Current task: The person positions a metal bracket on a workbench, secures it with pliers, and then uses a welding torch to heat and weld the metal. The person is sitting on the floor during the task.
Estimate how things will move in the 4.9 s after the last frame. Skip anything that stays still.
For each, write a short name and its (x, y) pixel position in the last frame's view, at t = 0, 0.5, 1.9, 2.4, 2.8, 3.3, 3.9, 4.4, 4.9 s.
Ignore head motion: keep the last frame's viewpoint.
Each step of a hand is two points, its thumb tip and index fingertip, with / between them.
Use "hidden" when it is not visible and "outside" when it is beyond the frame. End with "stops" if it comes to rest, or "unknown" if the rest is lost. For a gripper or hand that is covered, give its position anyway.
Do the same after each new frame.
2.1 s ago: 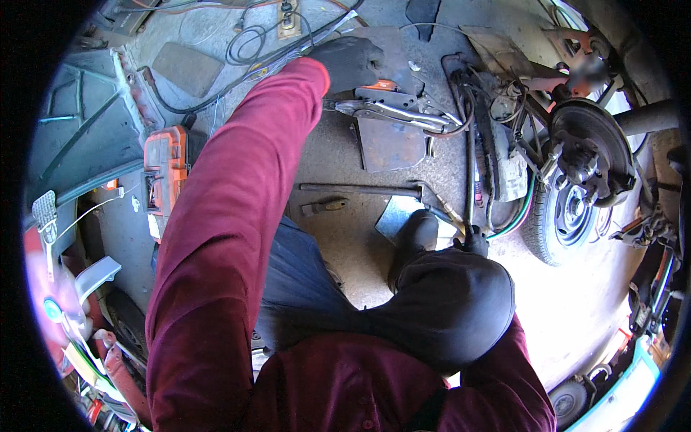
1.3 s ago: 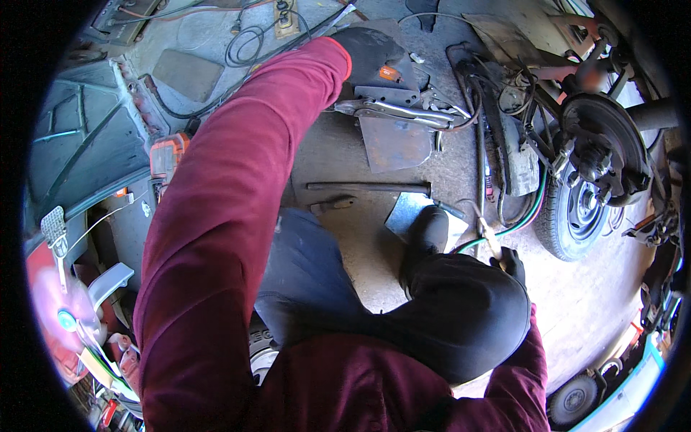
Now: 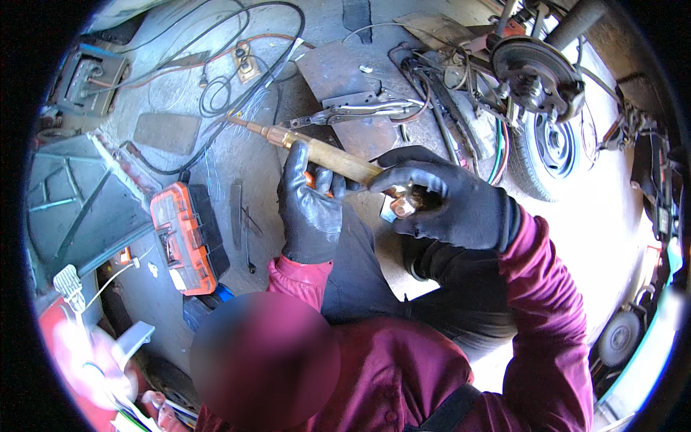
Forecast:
brass gas welding torch: (327, 156) (330, 155) (345, 157) (360, 146) (365, 132) (374, 114) (376, 109) (365, 117) (380, 103)
orange lighter: (310, 180) (262, 167) (236, 156) (241, 155) (296, 145) (385, 136) (389, 134) (374, 139) (400, 163)
left hand: (290, 153)/(306, 146) (233, 150)/(253, 136) (213, 146)/(239, 142) (226, 150)/(247, 141) (329, 159)/(343, 147) (409, 132)/(409, 138) (409, 133)/(410, 137) (393, 134)/(398, 137) (436, 172)/(415, 139)
right hand: (402, 226)/(382, 189) (378, 233)/(373, 202) (417, 235)/(407, 205) (428, 221)/(415, 197) (436, 215)/(426, 186) (450, 186)/(439, 149) (456, 151)/(452, 144) (442, 159)/(435, 151) (457, 139)/(452, 136)

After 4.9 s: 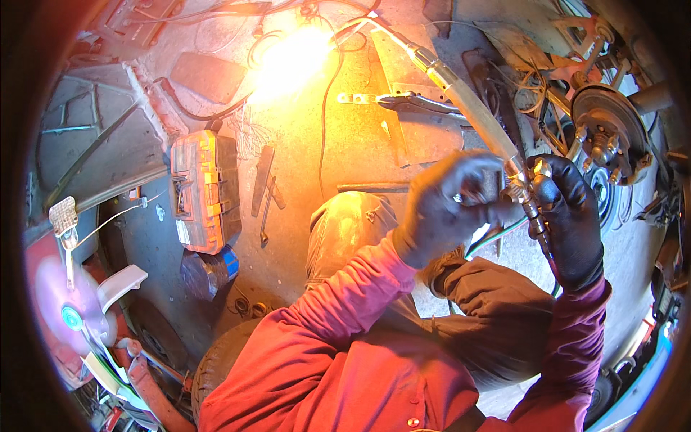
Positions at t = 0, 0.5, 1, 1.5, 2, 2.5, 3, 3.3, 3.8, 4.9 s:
brass gas welding torch: (471, 108) (472, 110) (472, 109) (472, 111) (473, 111) (472, 111) (473, 112) (487, 117) (467, 148) (458, 151)
orange lighter: (476, 181) (493, 216) (494, 215) (495, 217) (496, 216) (496, 214) (496, 213) (432, 154) (430, 165) (421, 160)
left hand: (510, 204)/(500, 161) (518, 219)/(521, 179) (513, 218)/(526, 178) (518, 216)/(525, 181) (518, 216)/(523, 181) (518, 218)/(523, 181) (517, 222)/(521, 174) (468, 143)/(461, 151) (420, 119)/(432, 148) (413, 128)/(415, 126)
right hand: (543, 178)/(533, 169) (546, 179)/(534, 171) (545, 179)/(533, 170) (546, 181)/(534, 172) (543, 182)/(532, 171) (544, 179)/(533, 168) (544, 181)/(533, 171) (553, 195)/(545, 185) (531, 223)/(539, 199) (524, 225)/(529, 199)

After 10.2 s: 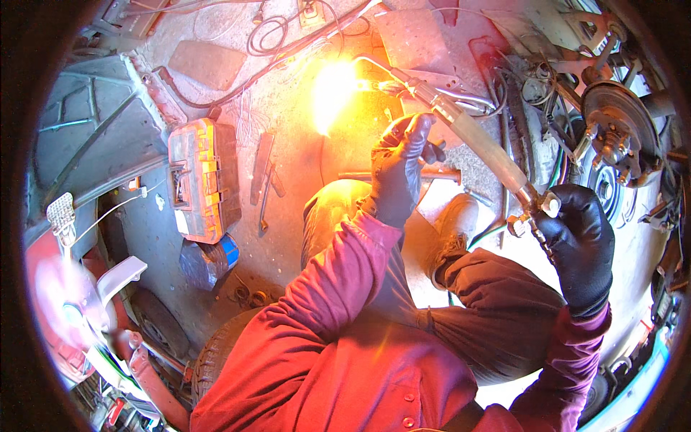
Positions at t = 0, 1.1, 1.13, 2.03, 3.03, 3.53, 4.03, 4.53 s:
left hand: (419, 121)/(431, 122) (411, 115)/(419, 109) (411, 117)/(420, 111) (409, 113)/(411, 105) (410, 112)/(417, 107) stops
right hand: (540, 220)/(551, 196) (532, 228)/(542, 200) (532, 229)/(542, 202) (530, 223)/(540, 192) (534, 218)/(536, 186) (531, 223)/(543, 197) stops

